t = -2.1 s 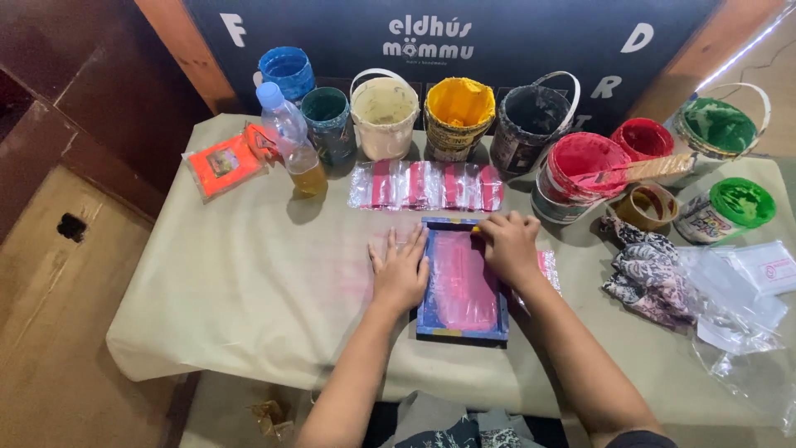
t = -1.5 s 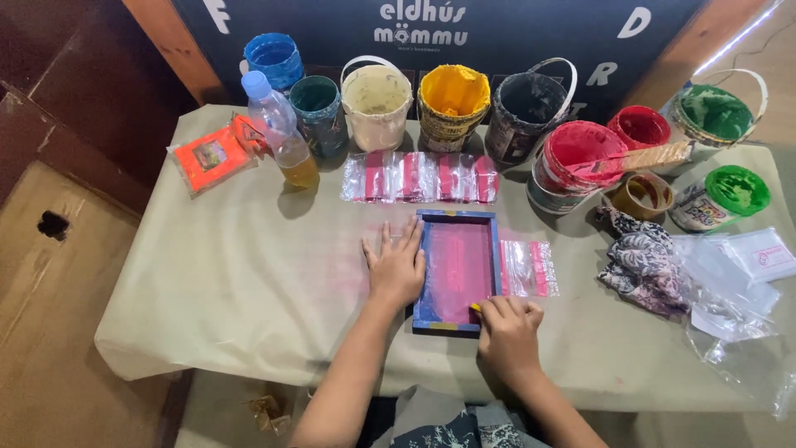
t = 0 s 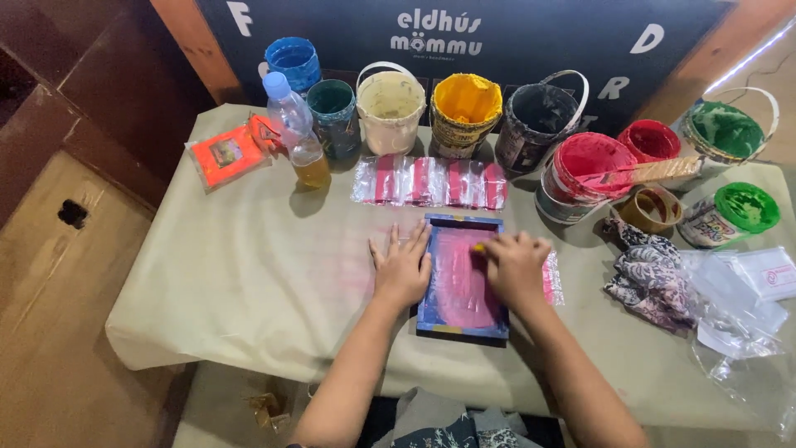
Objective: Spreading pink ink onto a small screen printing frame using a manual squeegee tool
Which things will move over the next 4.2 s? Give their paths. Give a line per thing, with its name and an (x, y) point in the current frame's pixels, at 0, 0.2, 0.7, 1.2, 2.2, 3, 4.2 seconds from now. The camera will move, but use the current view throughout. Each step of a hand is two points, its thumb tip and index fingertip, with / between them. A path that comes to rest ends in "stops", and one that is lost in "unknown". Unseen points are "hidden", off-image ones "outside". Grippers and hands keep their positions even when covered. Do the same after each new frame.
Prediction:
small yellow squeegee: (480, 248) (478, 243) (481, 275) (472, 270) (462, 263) (486, 336) (533, 297)
left hand: (427, 257)/(429, 227) (426, 257)/(430, 227) (426, 257)/(430, 227) (426, 257)/(430, 227) (426, 255)/(430, 226) (433, 253)/(429, 220) (432, 266)/(419, 274)
right hand: (488, 255)/(482, 248) (485, 254)/(477, 246) (481, 282)/(477, 281) (476, 292)/(466, 283) (467, 293)/(454, 284) (470, 336)/(463, 320) (532, 284)/(528, 264)

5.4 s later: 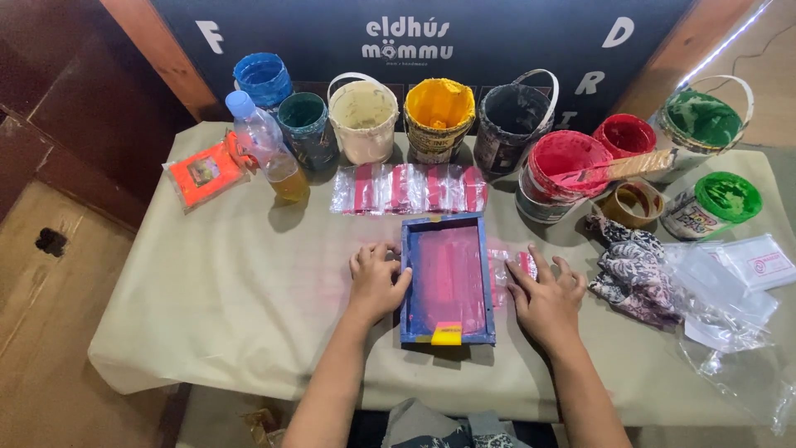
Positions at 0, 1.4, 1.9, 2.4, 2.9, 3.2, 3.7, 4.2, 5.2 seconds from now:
blue screen printing frame: (446, 280) (414, 267) (406, 265) (387, 254) (386, 252) (386, 251) (417, 268) (395, 256) (380, 245)
left hand: (409, 273)/(397, 282) (377, 261)/(368, 273) (370, 261)/(361, 271) (350, 256)/(342, 268) (349, 256)/(342, 268) (349, 255)/(342, 268) (379, 260)/(368, 270) (356, 252)/(353, 257) (340, 250)/(340, 262)
right hand: (512, 287)/(509, 266) (554, 283)/(549, 266) (563, 277)/(560, 267) (511, 295)/(495, 277) (511, 294)/(497, 277) (509, 294)/(497, 279) (494, 299)/(485, 278) (485, 307)/(479, 279) (456, 330)/(449, 289)

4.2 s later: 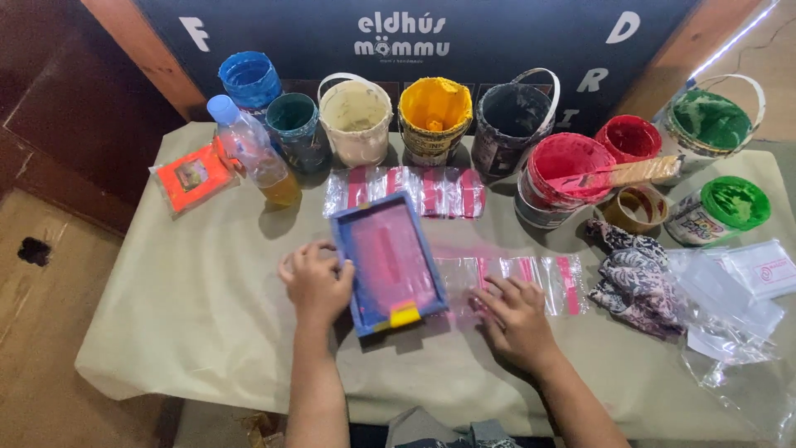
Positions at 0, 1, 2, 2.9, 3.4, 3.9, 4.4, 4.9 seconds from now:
blue screen printing frame: (388, 265) (372, 254) (436, 292) stops
left hand: (348, 261)/(345, 265) (331, 258)/(331, 270) (398, 278)/(386, 288) (399, 277)/(390, 282) stops
right hand: (482, 317)/(476, 288) (451, 342)/(443, 299) (508, 298)/(505, 278) (496, 314)/(484, 290) (497, 314)/(482, 293) (498, 316)/(482, 292) (497, 318)/(482, 292) (500, 304)/(490, 284)

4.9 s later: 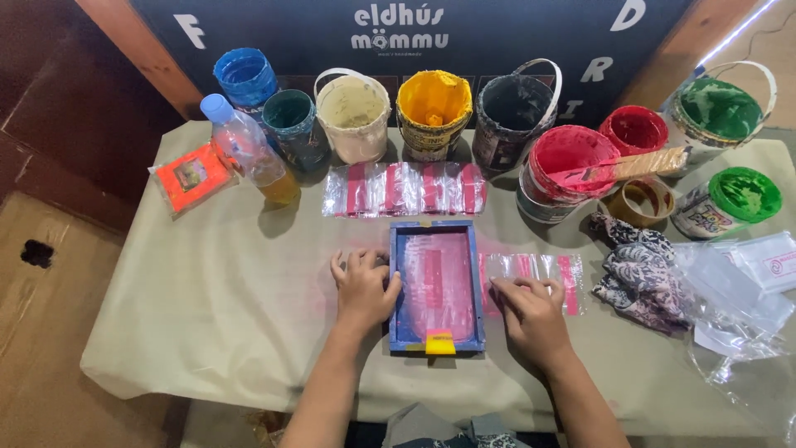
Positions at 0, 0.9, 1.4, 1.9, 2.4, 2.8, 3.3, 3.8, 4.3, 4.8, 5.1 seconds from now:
small yellow squeegee: (439, 342) (439, 342) (439, 342) (439, 342) (435, 316) (434, 255) (440, 311) (442, 286) (438, 250) (429, 334) (443, 287)
clear plastic strip with pink stripes: (515, 276) (514, 277) (511, 277) (500, 291) stops
left hand: (399, 274)/(392, 277) (399, 274)/(392, 279) (400, 274)/(391, 279) (399, 274)/(386, 279) (403, 269)/(391, 251) (399, 270)/(394, 247) (395, 270)/(395, 240) stops
right hand: (502, 302)/(492, 281) (502, 316)/(484, 292) (496, 314)/(482, 292) (487, 316)/(477, 299) (440, 325)/(434, 318) (442, 258)/(436, 251) (457, 319)/(440, 309) (455, 292)/(441, 283) (451, 252)/(437, 246) (435, 341)/(429, 320) (458, 296)/(444, 285)

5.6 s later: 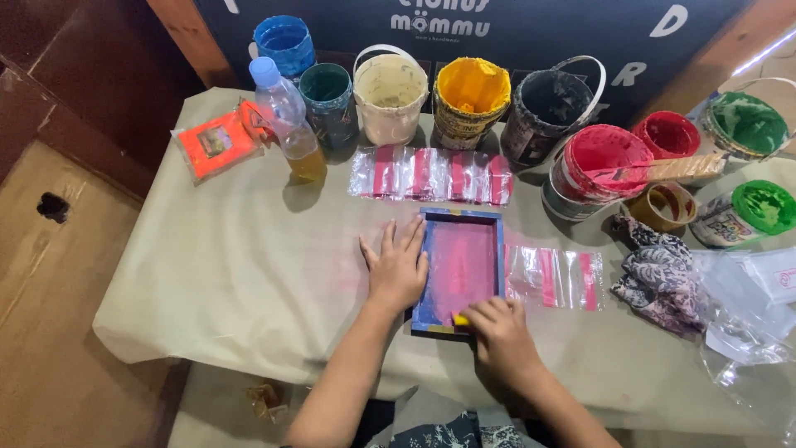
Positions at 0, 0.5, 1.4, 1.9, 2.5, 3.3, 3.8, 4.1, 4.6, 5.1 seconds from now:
small yellow squeegee: (461, 320) (472, 304) (458, 308) (467, 277) (470, 252) (484, 233) (480, 276) (479, 322) (467, 241) (464, 308)
right hand: (473, 327)/(459, 313) (477, 315)/(474, 314) (468, 320)/(462, 308) (477, 287)/(470, 278) (480, 257)/(471, 249) (494, 240)/(483, 233) (493, 284)/(480, 273) (493, 334)/(480, 315) (476, 246)/(468, 241) (478, 316)/(464, 304)

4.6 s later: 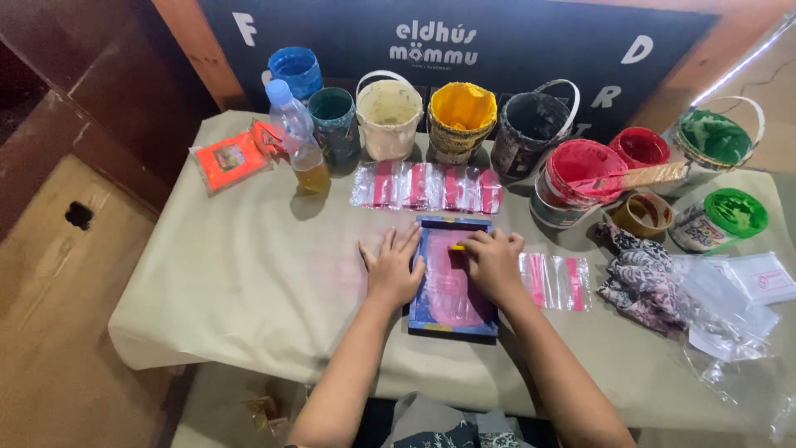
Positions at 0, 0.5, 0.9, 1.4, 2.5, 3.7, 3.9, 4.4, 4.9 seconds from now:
small yellow squeegee: (459, 248) (458, 311) (454, 268) (441, 305) (457, 322) (475, 234) (473, 236) (474, 314) (436, 303)
right hand: (468, 251)/(460, 247) (471, 318)/(457, 306) (460, 274)/(456, 270) (455, 314)/(441, 301) (463, 326)/(458, 320) (481, 239)/(477, 236) (480, 239)/(475, 236) (488, 331)/(476, 312) (439, 312)/(435, 308)

